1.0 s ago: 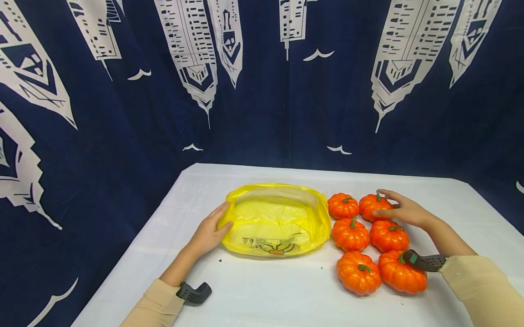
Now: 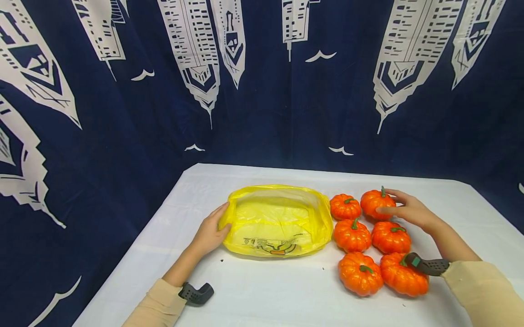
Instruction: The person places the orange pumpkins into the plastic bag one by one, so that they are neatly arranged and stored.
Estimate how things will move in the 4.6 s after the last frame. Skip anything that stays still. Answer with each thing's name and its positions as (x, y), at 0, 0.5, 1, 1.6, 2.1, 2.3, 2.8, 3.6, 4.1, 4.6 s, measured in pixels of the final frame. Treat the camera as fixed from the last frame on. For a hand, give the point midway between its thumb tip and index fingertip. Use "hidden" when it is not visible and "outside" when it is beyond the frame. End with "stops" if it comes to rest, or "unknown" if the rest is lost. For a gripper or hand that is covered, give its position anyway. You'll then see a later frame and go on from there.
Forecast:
orange pumpkin: (377, 205) (363, 191) (344, 187) (310, 192) (286, 199) (277, 202) (266, 205) (254, 204) (250, 203) (249, 203)
right hand: (386, 199) (373, 186) (353, 182) (318, 187) (294, 193) (285, 197) (273, 201) (260, 200) stops

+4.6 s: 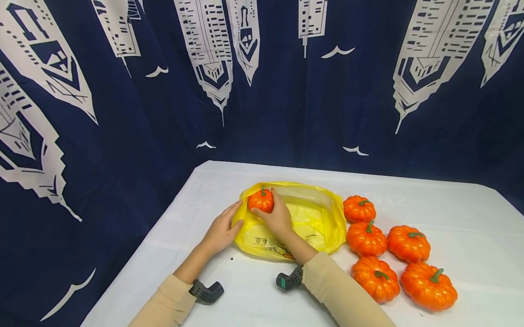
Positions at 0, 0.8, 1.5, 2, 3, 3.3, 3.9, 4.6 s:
right hand: (269, 198) (274, 191) (294, 197) (329, 210) (412, 213) (423, 220) (422, 228) (417, 232)

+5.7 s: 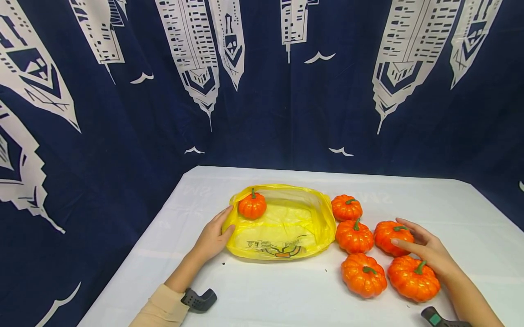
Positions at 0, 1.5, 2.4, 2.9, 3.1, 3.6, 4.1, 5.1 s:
orange pumpkin: (394, 238) (393, 228) (376, 222) (348, 211) (337, 209) (314, 205) (290, 207) (280, 203)
right hand: (400, 228) (401, 217) (384, 211) (355, 201) (344, 199) (319, 195) (295, 197) (286, 196)

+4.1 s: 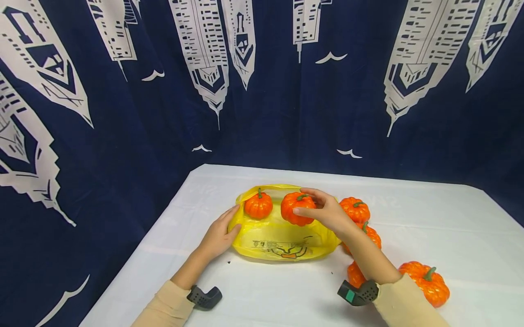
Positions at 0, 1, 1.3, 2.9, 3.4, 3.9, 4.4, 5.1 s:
orange pumpkin: (298, 208) (288, 204) stops
right hand: (303, 198) (293, 196) (293, 195) (296, 193) (298, 192) (305, 190) (309, 195) (333, 210)

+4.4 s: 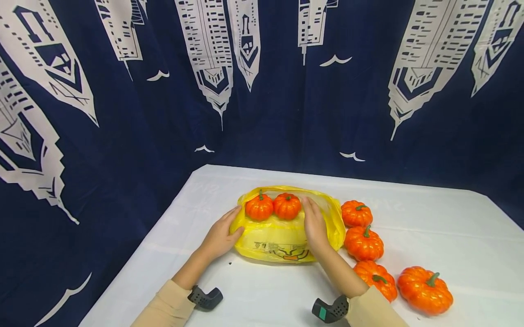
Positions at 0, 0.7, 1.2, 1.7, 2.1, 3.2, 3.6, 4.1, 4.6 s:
right hand: (312, 197) (336, 212) (379, 229) (417, 250) (461, 258) (437, 265) (428, 269) (423, 274) (420, 275)

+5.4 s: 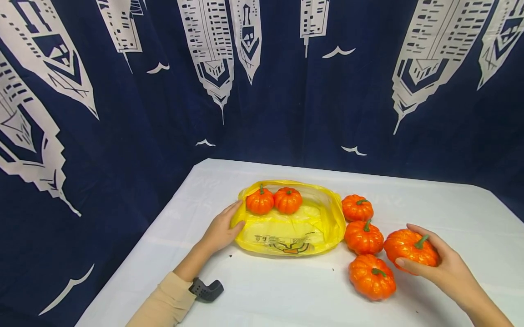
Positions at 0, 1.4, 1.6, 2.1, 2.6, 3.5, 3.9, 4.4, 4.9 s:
orange pumpkin: (411, 251) (321, 206) (318, 204) (319, 203) (313, 201) stops
right hand: (408, 240) (322, 198) (317, 196) (317, 195) (311, 196) (311, 197) (312, 197) stops

